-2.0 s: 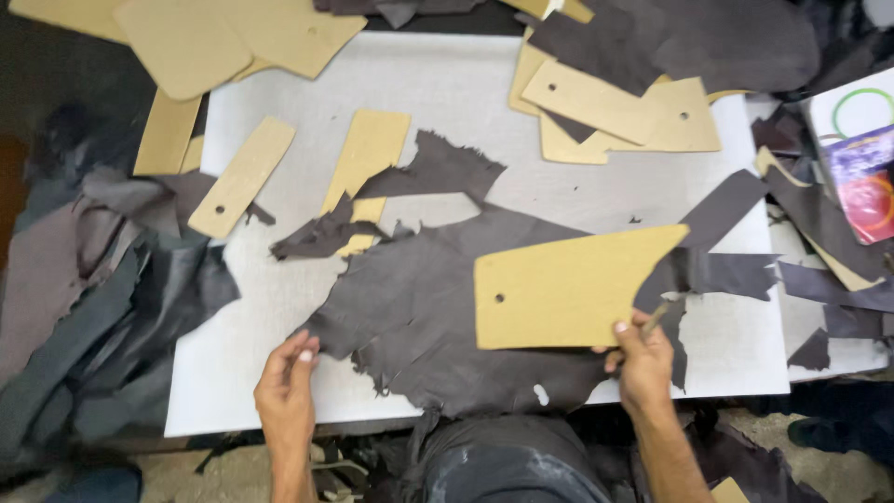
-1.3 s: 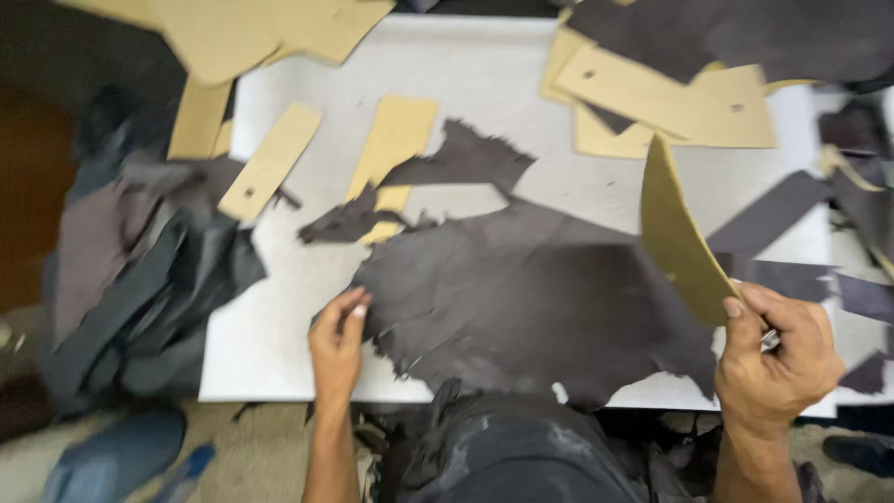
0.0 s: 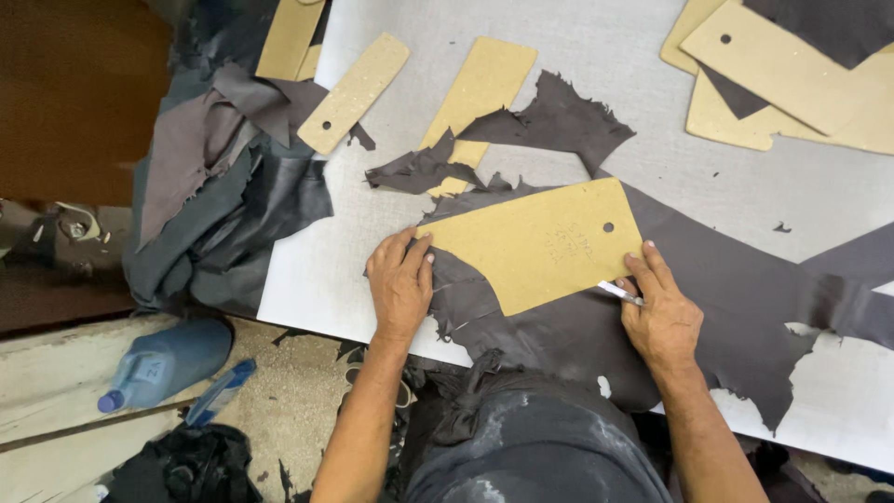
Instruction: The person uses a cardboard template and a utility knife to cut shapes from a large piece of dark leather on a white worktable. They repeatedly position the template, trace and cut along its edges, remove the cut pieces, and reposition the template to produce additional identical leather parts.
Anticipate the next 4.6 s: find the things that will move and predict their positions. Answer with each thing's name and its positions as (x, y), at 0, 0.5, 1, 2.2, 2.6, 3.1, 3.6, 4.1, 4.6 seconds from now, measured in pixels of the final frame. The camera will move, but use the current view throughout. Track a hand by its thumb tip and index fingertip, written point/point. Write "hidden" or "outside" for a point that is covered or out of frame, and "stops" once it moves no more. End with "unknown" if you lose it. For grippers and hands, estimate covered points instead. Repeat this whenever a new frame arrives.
yellow cardboard template with pointed tip: (542, 245) (543, 241) (549, 241) (549, 241) (549, 241) (549, 241) (549, 241) (547, 238) (487, 206)
metal utility knife: (622, 293) (615, 292) (815, 382) (811, 383) (682, 380) (668, 365) (664, 348) (663, 416) (680, 421)
left hand: (429, 260)/(426, 238) (424, 257)/(419, 231) (432, 243)/(428, 218) (427, 254)/(425, 230) (425, 253)/(423, 229) (438, 244)/(423, 219) (464, 235)/(432, 205) (452, 248)/(427, 225) (379, 244)/(376, 231)
right hand: (623, 281)/(631, 256) (625, 289)/(639, 261) (815, 373)/(837, 371) (809, 375)/(820, 375) (702, 365)/(719, 348) (648, 335)/(668, 305) (658, 342)/(680, 306) (653, 410)/(663, 393) (665, 412)/(673, 401)

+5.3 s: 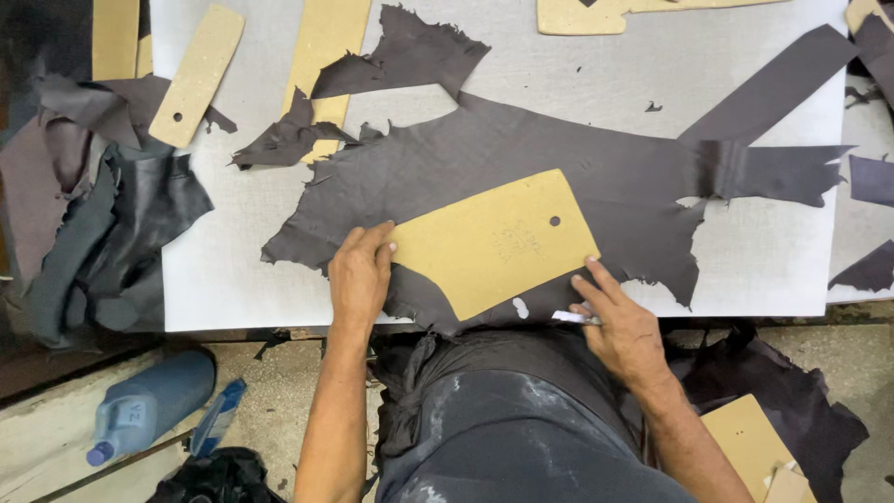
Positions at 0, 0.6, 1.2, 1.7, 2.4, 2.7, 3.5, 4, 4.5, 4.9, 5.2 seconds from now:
yellow cardboard template with pointed tip: (503, 242) (500, 246) (504, 238) (505, 249) (502, 246) (502, 246) (502, 246) (502, 246) (464, 264) (391, 188) (472, 208)
metal utility knife: (577, 319) (587, 320) (600, 317) (595, 310) (596, 306) (596, 303) (592, 297) (598, 295) (561, 324) (631, 320) (598, 324)
left hand: (391, 244)/(387, 222) (405, 272)/(376, 247) (378, 264)/(381, 231) (416, 273)/(391, 239) (422, 275)/(386, 242) (399, 270)/(368, 242) (390, 268)/(368, 248) (364, 268)/(350, 249) (361, 275)/(342, 255) (359, 299)/(356, 289) (503, 307)/(509, 313)
right hand: (581, 313)/(579, 284) (588, 311)/(587, 280) (595, 302)/(595, 286) (597, 301)/(599, 278) (595, 299)/(595, 273) (595, 295)/(595, 272) (595, 287)/(597, 268) (595, 284)/(598, 266) (563, 316)/(561, 285) (612, 307)/(614, 288) (577, 321)/(570, 307)

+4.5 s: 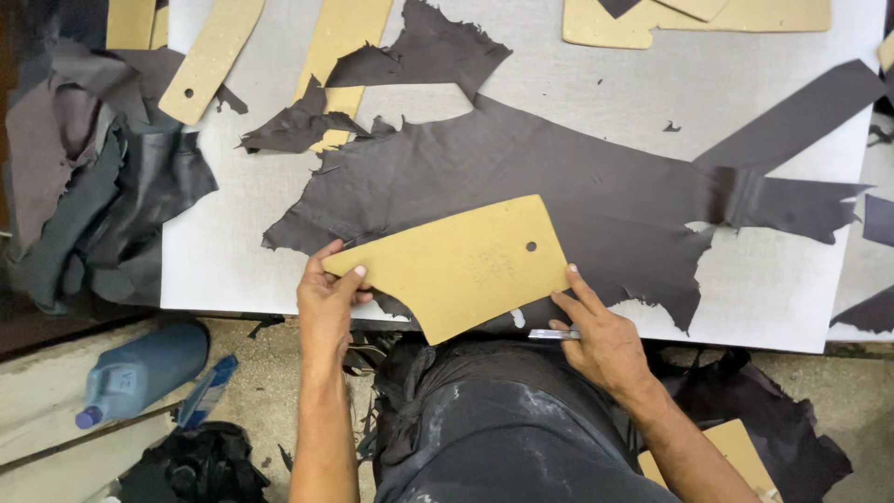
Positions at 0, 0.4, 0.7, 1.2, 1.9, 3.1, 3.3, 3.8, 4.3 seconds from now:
yellow cardboard template with pointed tip: (465, 265) (400, 183) (479, 210) (541, 222) (532, 208) (544, 199) (539, 195) stops
metal utility knife: (556, 334) (627, 337) (593, 337) (596, 331) (604, 317) (636, 282) (640, 278) (660, 277) (670, 277)
left hand: (361, 268)/(344, 245) (358, 291)/(356, 281) (500, 312)/(506, 318) (487, 250)/(483, 234) (472, 230)/(458, 184) (453, 200)/(440, 161) (452, 197)/(439, 157) (289, 242)/(267, 224) (304, 219)/(287, 223)
right hand: (559, 326)/(560, 296) (608, 323)/(613, 304) (573, 333)/(568, 317) (574, 327)/(573, 328) (579, 309)/(587, 303) (652, 268)/(648, 253) (656, 264)/(649, 253) (668, 274)/(669, 256) (669, 270)/(679, 259)

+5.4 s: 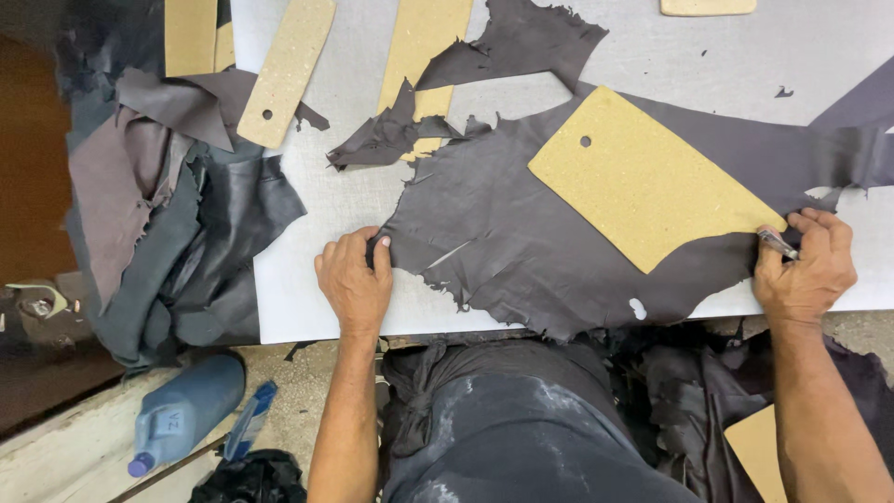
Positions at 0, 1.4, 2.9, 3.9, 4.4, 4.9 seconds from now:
yellow cardboard template with pointed tip: (645, 179) (554, 214) (634, 228) (646, 233) (644, 231) (658, 231)
metal utility knife: (779, 245) (567, 305) (696, 321) (681, 319) (677, 318) (725, 315)
left hand: (384, 239)/(375, 234) (419, 249)/(408, 242) (587, 279)/(569, 237) (553, 308)/(542, 272) (555, 306)/(542, 268) (561, 306)/(549, 268)
right hand: (773, 245)/(790, 235) (577, 287)/(564, 257) (692, 306)/(692, 282) stops

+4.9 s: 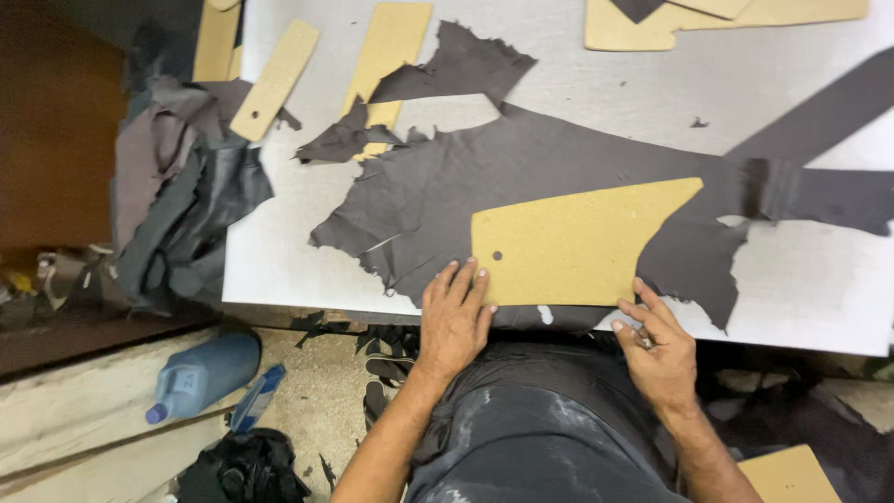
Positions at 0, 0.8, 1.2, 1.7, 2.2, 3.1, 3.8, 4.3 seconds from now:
yellow cardboard template with pointed tip: (576, 246) (517, 250) (568, 245) stops
metal utility knife: (643, 337) (550, 423) (604, 340) (609, 332) (608, 335) (794, 122) (661, 186) (504, 213)
dark rectangular leather strip: (817, 112) (817, 112) (817, 112) (817, 112) (817, 112) (802, 118) (865, 62) (865, 62)
left hand: (491, 309)/(481, 271) (487, 307)/(477, 271) (489, 309)/(479, 272) (490, 311)/(482, 273) (490, 312)/(485, 276) (553, 291)/(525, 225) (563, 289)/(545, 226) (576, 293)/(549, 243)
right hand: (610, 327)/(618, 300) (558, 374)/(559, 348) (614, 325)/(618, 302) (616, 324)/(624, 293) (615, 325)/(626, 292) (794, 129)/(819, 129) (683, 200)/(674, 170) (538, 221)/(508, 204)

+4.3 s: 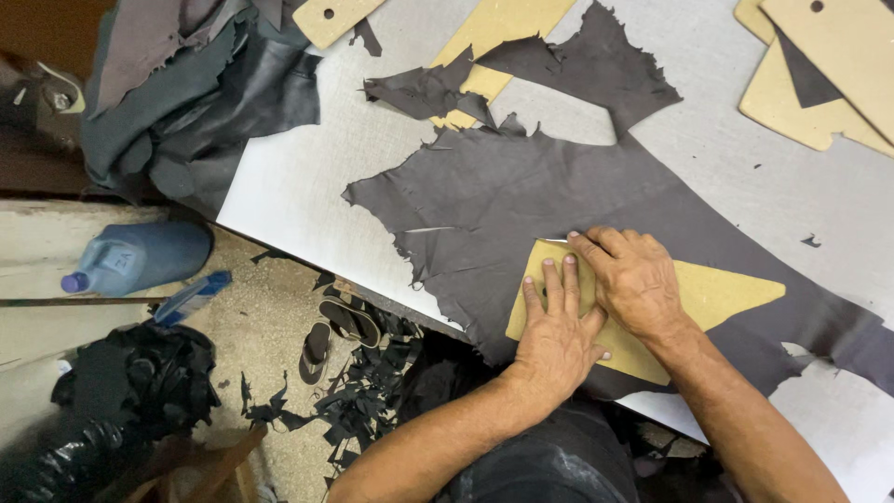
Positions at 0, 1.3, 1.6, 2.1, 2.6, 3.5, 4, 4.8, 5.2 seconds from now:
metal utility knife: (566, 242) (779, 301) (772, 304) (771, 321) (697, 356) (542, 318) (533, 295) (531, 362) (564, 363)
left hand: (604, 350)/(596, 288) (681, 326)/(732, 292) (664, 304)/(742, 283) (664, 317)/(752, 294) (669, 339)/(754, 302) (599, 261)/(620, 270) (617, 265)/(628, 277) (565, 308)/(625, 286) (558, 306)/(609, 287)
right hand: (598, 264)/(576, 235) (802, 338)/(800, 301) (771, 339)/(778, 306) (763, 362)/(778, 328) (684, 362)/(707, 345) (534, 334)/(552, 312) (529, 294)/(538, 279) (556, 394)/(544, 359) (597, 403)/(584, 360)

